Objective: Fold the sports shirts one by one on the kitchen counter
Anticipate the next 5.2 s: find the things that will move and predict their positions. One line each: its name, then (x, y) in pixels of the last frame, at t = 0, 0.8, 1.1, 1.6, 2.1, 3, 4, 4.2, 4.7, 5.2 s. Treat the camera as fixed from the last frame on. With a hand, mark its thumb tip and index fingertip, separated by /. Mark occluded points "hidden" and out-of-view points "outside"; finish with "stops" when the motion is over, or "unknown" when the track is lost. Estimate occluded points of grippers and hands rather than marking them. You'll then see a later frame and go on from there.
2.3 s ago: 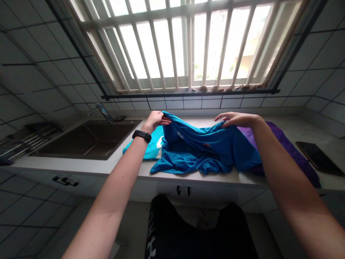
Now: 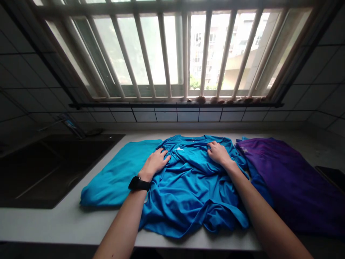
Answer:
blue sports shirt with chest logos: (193, 183) (195, 180) (198, 189) (200, 191) (198, 190) (196, 191) (196, 187) stops
left hand: (168, 156)/(168, 153) (169, 157)/(167, 151) (169, 157)/(167, 151) (179, 164)/(180, 164) (155, 153)/(157, 149) (159, 152)/(153, 147) (169, 159)/(172, 156) (162, 161)/(167, 163) (147, 155)/(145, 155) (138, 147)/(133, 143)
right hand: (209, 149)/(207, 145) (215, 227)/(208, 222) (237, 250)/(230, 243) (229, 159)/(228, 155) (228, 144)/(223, 139) (222, 150)/(222, 145) (205, 161)/(202, 153) (207, 162)/(202, 156) (234, 153)/(233, 149) (233, 149)/(230, 142)

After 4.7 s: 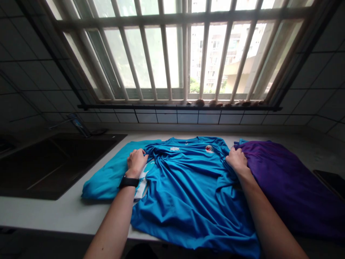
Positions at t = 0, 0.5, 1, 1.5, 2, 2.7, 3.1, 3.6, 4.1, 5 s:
blue sports shirt with chest logos: (191, 189) (190, 187) (190, 188) (189, 189) (190, 188) (190, 187) (189, 185) (191, 183) (191, 176) (185, 180)
left hand: (147, 154)/(145, 154) (138, 146)/(133, 142) (154, 156)/(158, 153) (148, 151)/(153, 148) (161, 157)/(165, 154) (143, 152)/(139, 148) (149, 148)/(150, 143) (157, 237)/(168, 225) (146, 184)/(147, 175) (98, 203)/(106, 198)
right hand: (231, 154)/(231, 151) (230, 150)/(228, 144) (222, 152)/(219, 148) (220, 150)/(218, 150) (209, 155)/(206, 150) (230, 156)/(230, 151) (226, 148)/(225, 140) (240, 248)/(230, 235) (249, 179)/(233, 172) (266, 211)/(251, 205)

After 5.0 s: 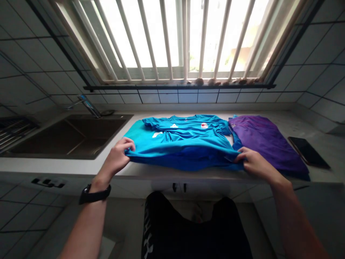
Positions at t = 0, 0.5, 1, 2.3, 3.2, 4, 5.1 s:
blue sports shirt with chest logos: (187, 142) (189, 146) (189, 150) (188, 152) (186, 152) (188, 155) (190, 156)
left hand: (127, 156)/(131, 154) (164, 174)/(167, 167) (165, 141)/(164, 145) (155, 135)/(156, 134) (157, 135)/(157, 131) (181, 122)/(183, 120) (220, 133)/(226, 133)
right hand: (243, 161)/(233, 158) (213, 166)/(209, 167) unknown

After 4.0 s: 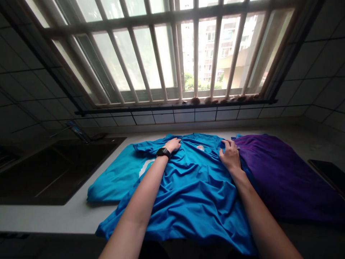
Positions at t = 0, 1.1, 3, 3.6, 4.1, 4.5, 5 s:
left hand: (178, 144)/(180, 140) (224, 156)/(232, 156) (144, 150)/(140, 150) (156, 144)/(148, 147) (176, 170)/(178, 159) (178, 166)/(182, 161) (179, 165)/(179, 156)
right hand: (221, 149)/(222, 141) (230, 149)/(233, 139) (228, 151)/(233, 143) (225, 142)/(225, 139) (206, 160)/(203, 156) (206, 159)/(198, 154) (210, 154)/(204, 150)

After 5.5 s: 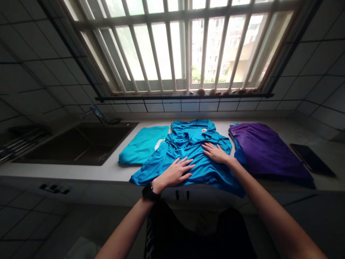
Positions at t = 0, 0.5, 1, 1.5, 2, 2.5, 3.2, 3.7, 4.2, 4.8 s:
blue sports shirt with chest logos: (191, 155) (190, 156) (191, 156) (194, 155) (193, 173) (193, 144) (191, 150) stops
left hand: (191, 176)/(196, 168) (211, 188)/(220, 187) (156, 189)/(163, 175) (143, 179)/(149, 176) (113, 208)/(126, 195) (157, 125)/(155, 125) (178, 140)/(176, 137) (174, 132)/(174, 130) (175, 129)/(175, 130) unknown
right hand: (203, 152)/(200, 147) (196, 145)/(193, 139) (233, 203)/(222, 179) (248, 178)/(238, 174) (269, 208)/(261, 196) (229, 115)/(228, 114) (208, 141)/(208, 136) (213, 138)/(215, 135) (212, 138)/(212, 135) (212, 139)/(212, 136)

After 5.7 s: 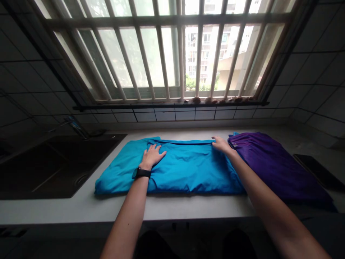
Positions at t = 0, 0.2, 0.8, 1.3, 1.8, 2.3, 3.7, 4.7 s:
blue sports shirt with chest logos: (193, 167) (192, 168) (192, 168) (191, 167) (193, 166) (191, 166) (197, 180) (190, 181)
left hand: (164, 151)/(160, 146) (164, 151)/(160, 146) (165, 151)/(159, 146) (164, 151)/(160, 146) (165, 151)/(160, 146) (178, 161)/(178, 151) (143, 173)/(149, 174) (162, 160)/(159, 155)
right hand: (213, 144)/(210, 140) (212, 143)/(209, 143) (205, 140)/(204, 142) (208, 136)/(206, 131) (208, 146)/(210, 139) (201, 161)/(201, 152) (211, 180)/(213, 168) (200, 149)/(199, 146)

